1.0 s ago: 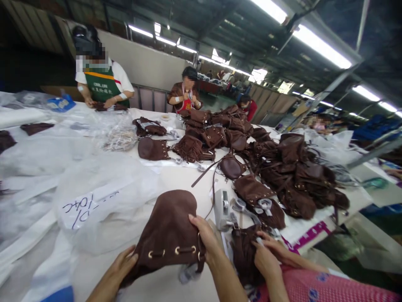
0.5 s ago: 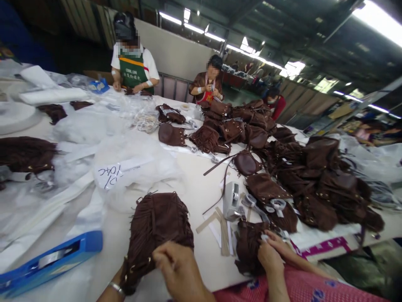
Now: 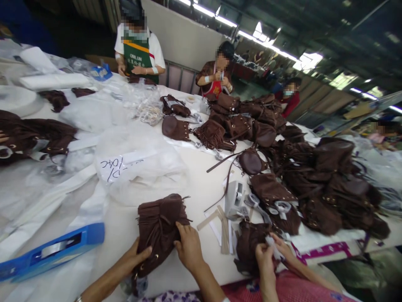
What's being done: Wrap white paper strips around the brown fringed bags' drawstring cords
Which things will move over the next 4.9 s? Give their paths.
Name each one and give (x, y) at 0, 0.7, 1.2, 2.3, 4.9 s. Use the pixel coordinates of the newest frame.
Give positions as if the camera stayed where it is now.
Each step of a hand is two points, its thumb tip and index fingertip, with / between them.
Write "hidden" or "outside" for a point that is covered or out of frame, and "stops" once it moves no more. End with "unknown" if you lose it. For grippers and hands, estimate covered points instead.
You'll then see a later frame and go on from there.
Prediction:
brown fringed drawstring bag: (161, 228) (158, 222) (157, 224) (157, 224) (155, 210)
left hand: (149, 244)/(151, 232) (141, 235)/(131, 231) (135, 253)/(133, 235) (140, 242)/(137, 249) (153, 222)/(157, 230)
right hand: (178, 243)/(176, 223) (164, 236)/(162, 229) (135, 264)/(134, 256) (168, 254)/(166, 250) (166, 177)/(171, 177)

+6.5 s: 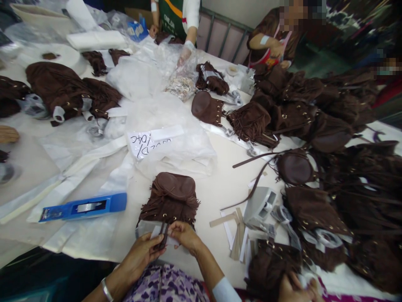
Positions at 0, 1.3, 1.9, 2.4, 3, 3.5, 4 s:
small white paper strip: (167, 232) (159, 239) (159, 238) (158, 237) (157, 238) (158, 243) (157, 243)
left hand: (164, 236)/(163, 235) (160, 234)/(159, 234) (159, 237)/(159, 238) (159, 234)/(157, 235) (157, 236)/(155, 237) (159, 241)/(156, 242) (160, 241)/(155, 241)
right hand: (166, 232)/(169, 234) (170, 240)/(168, 238) (163, 236)/(171, 237) (159, 236)/(166, 237) (158, 237)/(164, 239) (159, 240)/(165, 243) unknown

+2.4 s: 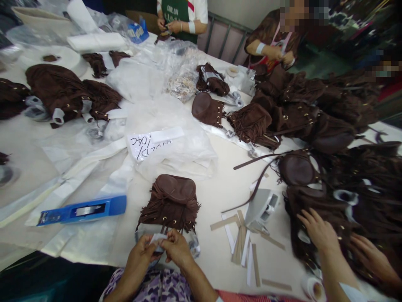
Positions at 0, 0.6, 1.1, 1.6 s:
left hand: (159, 238)/(157, 239) (157, 240)/(155, 241) (159, 246)/(156, 247) (160, 246)/(155, 246)

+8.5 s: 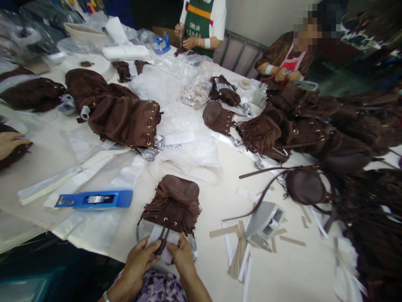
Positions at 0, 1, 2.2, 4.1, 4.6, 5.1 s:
left hand: (162, 241)/(158, 238) (163, 238)/(159, 243) (164, 244)/(167, 238) unknown

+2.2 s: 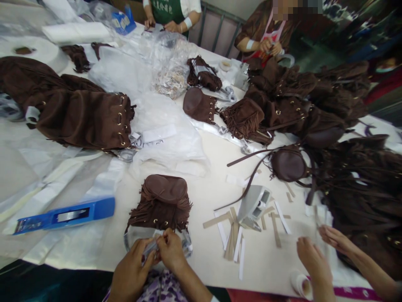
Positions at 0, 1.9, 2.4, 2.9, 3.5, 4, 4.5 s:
right hand: (156, 233)/(162, 241) (321, 257)/(316, 256) unknown

